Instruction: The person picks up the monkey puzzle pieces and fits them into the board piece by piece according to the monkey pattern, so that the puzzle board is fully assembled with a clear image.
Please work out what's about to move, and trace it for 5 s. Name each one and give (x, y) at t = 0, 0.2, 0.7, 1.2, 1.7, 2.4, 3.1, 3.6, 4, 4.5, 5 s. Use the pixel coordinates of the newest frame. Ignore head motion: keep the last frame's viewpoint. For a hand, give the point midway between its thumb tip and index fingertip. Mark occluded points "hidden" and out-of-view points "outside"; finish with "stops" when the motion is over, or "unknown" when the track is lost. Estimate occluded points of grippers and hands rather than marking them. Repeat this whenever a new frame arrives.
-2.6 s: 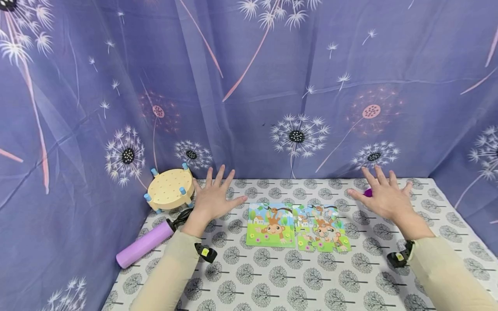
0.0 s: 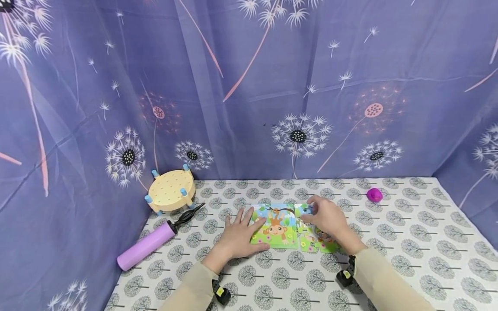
puzzle corner piece with sky and leaves: (304, 211) (303, 210) (303, 210) (303, 208) (284, 210) (263, 210) stops
right hand: (307, 211) (306, 210) (305, 207) (308, 205) (289, 206) (269, 209) (267, 208) (284, 205) (315, 205) (319, 210) (318, 211)

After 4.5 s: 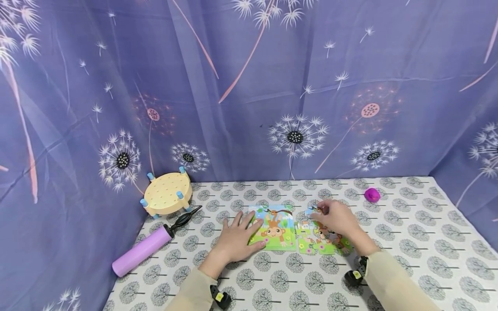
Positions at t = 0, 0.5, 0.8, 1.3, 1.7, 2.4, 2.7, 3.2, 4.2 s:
puzzle edge piece with monkey tail: (314, 212) (314, 212) (314, 212) (315, 212) (315, 212) (315, 212) (315, 211) (315, 209) (276, 213)
right hand: (317, 211) (316, 212) (318, 211) (320, 211) (320, 210) (320, 209) (320, 209) (321, 207) (284, 211)

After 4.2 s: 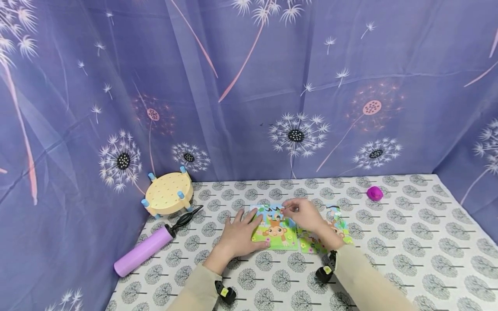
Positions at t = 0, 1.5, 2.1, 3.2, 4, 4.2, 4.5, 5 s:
right hand: (285, 210) (278, 209) (278, 209) (278, 210) (292, 209) (303, 207) (323, 206) (336, 209)

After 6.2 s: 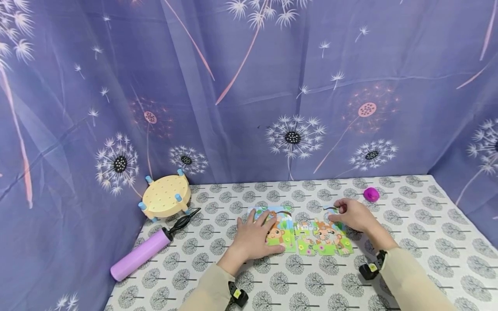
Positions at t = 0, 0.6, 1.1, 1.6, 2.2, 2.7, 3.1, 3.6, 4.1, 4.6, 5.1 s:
puzzle corner piece with dark branch: (331, 213) (331, 211) (331, 211) (329, 207) (317, 207) (298, 210) (286, 212) stops
right hand: (334, 212) (334, 212) (337, 206) (336, 204) (323, 202) (305, 206) (293, 210) (288, 211) (287, 211) (288, 212) (296, 212)

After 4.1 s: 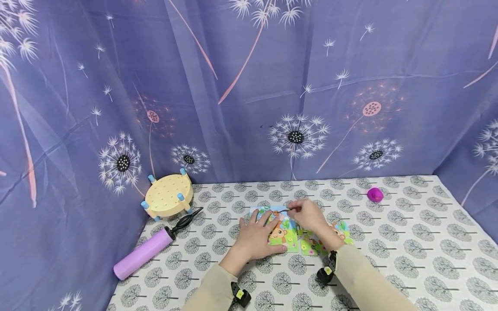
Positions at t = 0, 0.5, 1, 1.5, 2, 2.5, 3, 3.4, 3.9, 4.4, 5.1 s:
puzzle edge piece with white house: (305, 228) (305, 228) (305, 228) (305, 228) (305, 228) (306, 228) (306, 228) (306, 228) (305, 228) (292, 226) (270, 227)
left hand: (286, 231) (288, 230) (287, 230) (285, 231) (278, 232) (270, 232) (265, 233) (262, 233) stops
right hand: (290, 211) (290, 212) (299, 212) (309, 225) (311, 231) (311, 231) (311, 229) (311, 227) (312, 225) (301, 223) (279, 224)

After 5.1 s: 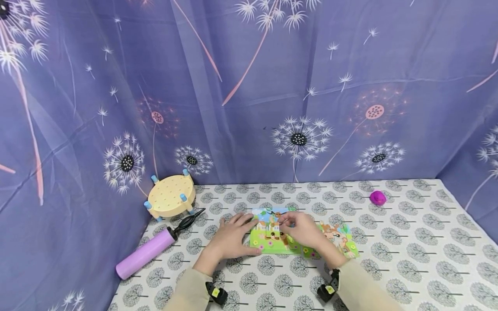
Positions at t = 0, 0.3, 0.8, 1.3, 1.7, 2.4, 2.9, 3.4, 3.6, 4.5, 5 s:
puzzle edge piece with white house: (272, 229) (266, 229) stops
right hand: (281, 226) (275, 227) (270, 227) (270, 227) stops

